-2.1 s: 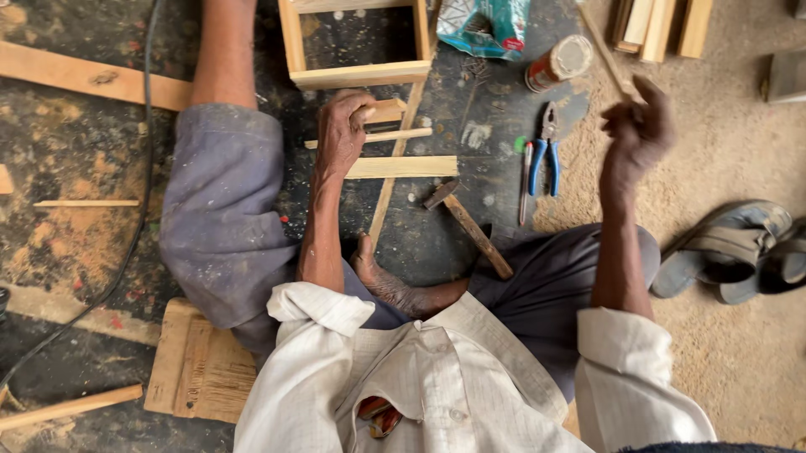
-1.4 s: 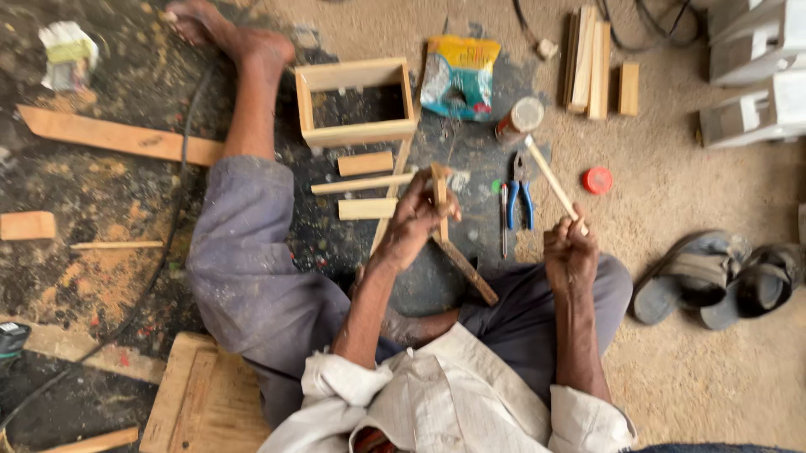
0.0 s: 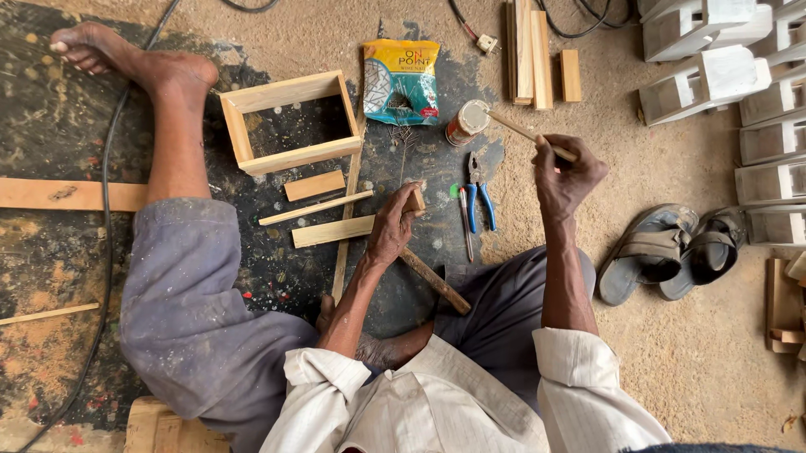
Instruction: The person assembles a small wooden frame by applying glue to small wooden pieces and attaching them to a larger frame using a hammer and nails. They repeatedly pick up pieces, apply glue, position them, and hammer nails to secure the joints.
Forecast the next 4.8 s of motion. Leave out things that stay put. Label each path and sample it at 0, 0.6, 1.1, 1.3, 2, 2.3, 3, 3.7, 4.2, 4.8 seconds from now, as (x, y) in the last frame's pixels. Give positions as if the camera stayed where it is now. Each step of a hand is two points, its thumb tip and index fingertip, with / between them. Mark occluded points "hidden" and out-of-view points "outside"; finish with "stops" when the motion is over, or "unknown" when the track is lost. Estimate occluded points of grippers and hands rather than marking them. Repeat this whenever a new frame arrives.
thin wooden glue stick: (529, 135) (497, 124) (501, 120) (497, 120) (501, 117) (501, 123) (518, 123) (502, 183) (465, 216) (459, 215)
right hand: (545, 133)/(544, 137) (490, 118)/(497, 122) (495, 110)/(501, 114) (489, 110)/(497, 113) (485, 110)/(494, 111) (484, 114)/(495, 114) (542, 113)/(540, 120) (541, 195)/(531, 188) (492, 223)/(492, 219) (488, 223)/(485, 220)

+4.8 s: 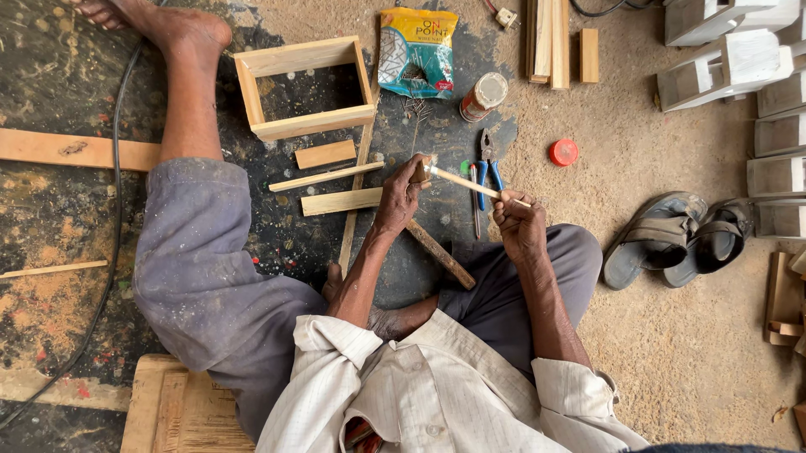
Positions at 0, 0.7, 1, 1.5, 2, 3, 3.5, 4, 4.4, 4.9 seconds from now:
thin wooden glue stick: (477, 187) (477, 179) (478, 188) (469, 177) (467, 181) (467, 189) (472, 179) (463, 174) (466, 182) (491, 152)
right hand: (506, 196)/(503, 193) (505, 185)/(502, 183) (499, 195)/(501, 191) (493, 195)/(496, 186) (497, 196)/(499, 191) (493, 202)/(493, 196) (500, 193)/(502, 190) (489, 189)/(490, 183) (491, 197)/(492, 192) (522, 170)/(524, 168)

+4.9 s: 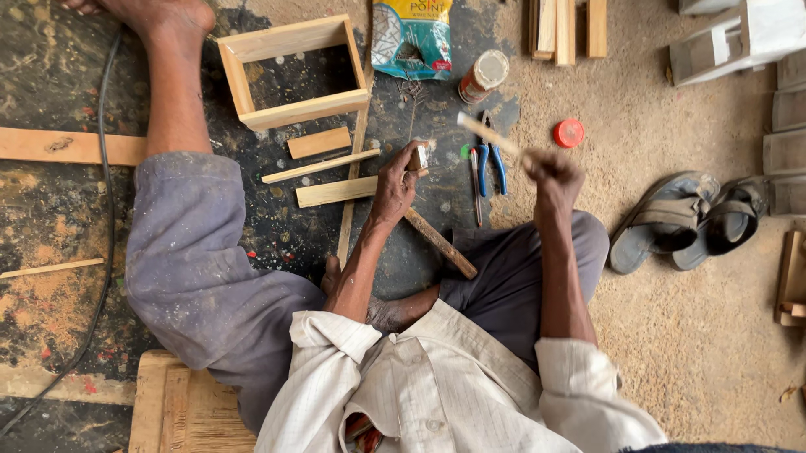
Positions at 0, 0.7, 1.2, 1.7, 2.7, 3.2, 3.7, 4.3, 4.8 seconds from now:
thin wooden glue stick: (496, 138) (495, 66) (491, 63) (497, 80) stops
short wooden block: (418, 160) (417, 160) (418, 160) (439, 178) (439, 178) (416, 178) (418, 186) (415, 186) hidden
pale flat wooden slat: (343, 191) (343, 191) (343, 191) (343, 191) (358, 188) (366, 193) (367, 188) (361, 188) (369, 192)
left hand: (419, 165)/(427, 138) (422, 165)/(426, 134) (423, 165)/(426, 133) (444, 179)/(447, 155) (379, 186)/(396, 155) (408, 196)/(411, 163) (409, 192)/(408, 160) (406, 191)/(406, 161) (414, 192)/(415, 162)
right hand: (530, 157)/(531, 154) (504, 99)/(531, 73) (507, 92)/(524, 74) (468, 193)/(471, 167) (439, 186)/(442, 167) (422, 187)/(416, 164) stops

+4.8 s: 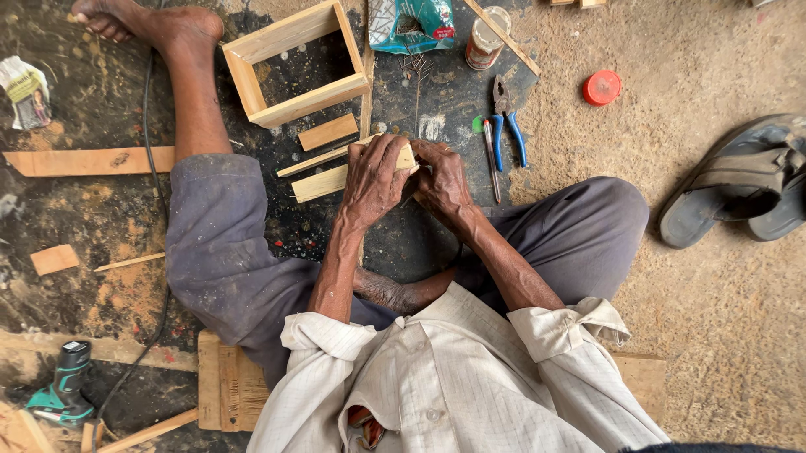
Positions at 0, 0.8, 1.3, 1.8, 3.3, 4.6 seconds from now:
right hand: (421, 165)/(406, 143) (419, 173)/(409, 147) (416, 176)/(409, 151) (422, 177)/(409, 147) (419, 172)/(406, 142) (440, 217)/(450, 181)

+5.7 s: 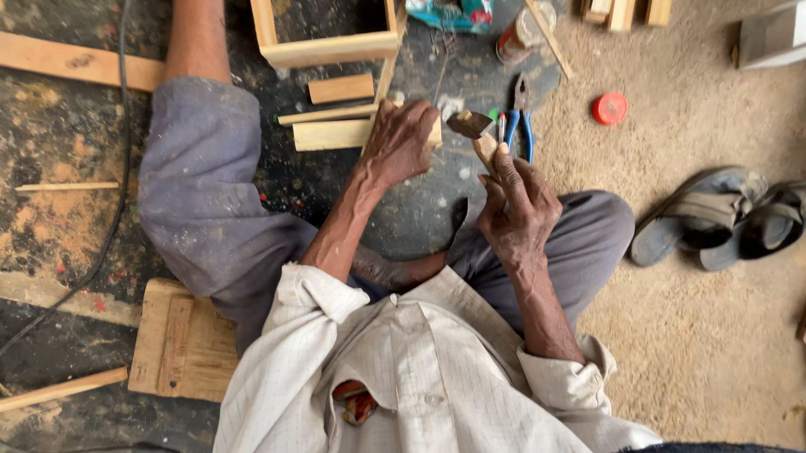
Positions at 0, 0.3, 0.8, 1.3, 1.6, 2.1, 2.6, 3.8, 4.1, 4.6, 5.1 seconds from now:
wooden-handled hammer: (490, 154) (486, 159) (485, 155) (476, 153) (480, 157) (478, 153) (472, 153) (478, 157) stops
right hand: (485, 171)/(496, 145) (481, 172)/(490, 151) (486, 177)/(488, 147) (485, 183)/(483, 149) (476, 177)/(483, 150) (481, 178)/(484, 148) (477, 182)/(477, 152) (475, 175)/(475, 149) (475, 180)/(470, 149) (478, 175)/(477, 148) (477, 173)/(478, 146)

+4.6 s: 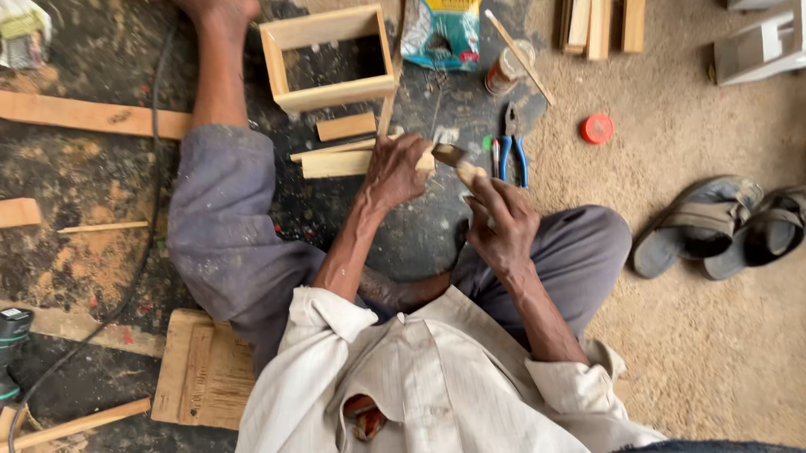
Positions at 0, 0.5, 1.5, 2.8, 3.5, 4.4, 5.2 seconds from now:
short wooden block: hidden hidden hidden (429, 159) (478, 216) (474, 222) (382, 134)
pale flat wooden slat: (365, 162) (365, 162) (363, 171) (357, 158) (408, 179) hidden (334, 149)
wooden-handled hammer: (475, 180) (473, 177) (473, 182) (453, 221) (472, 251) (472, 251) hidden
left hand: (425, 174)/(426, 148) (419, 173)/(426, 138) (408, 169)/(413, 146) (395, 180)/(401, 154) (443, 251)/(434, 221) (442, 263)/(433, 212) (329, 181)/(319, 139)
right hand: (476, 197)/(472, 173) (474, 196)/(473, 171) (465, 195)/(478, 172) (441, 229)/(450, 204) (503, 215)/(504, 207) (503, 216)/(500, 209) (417, 173)/(399, 156)

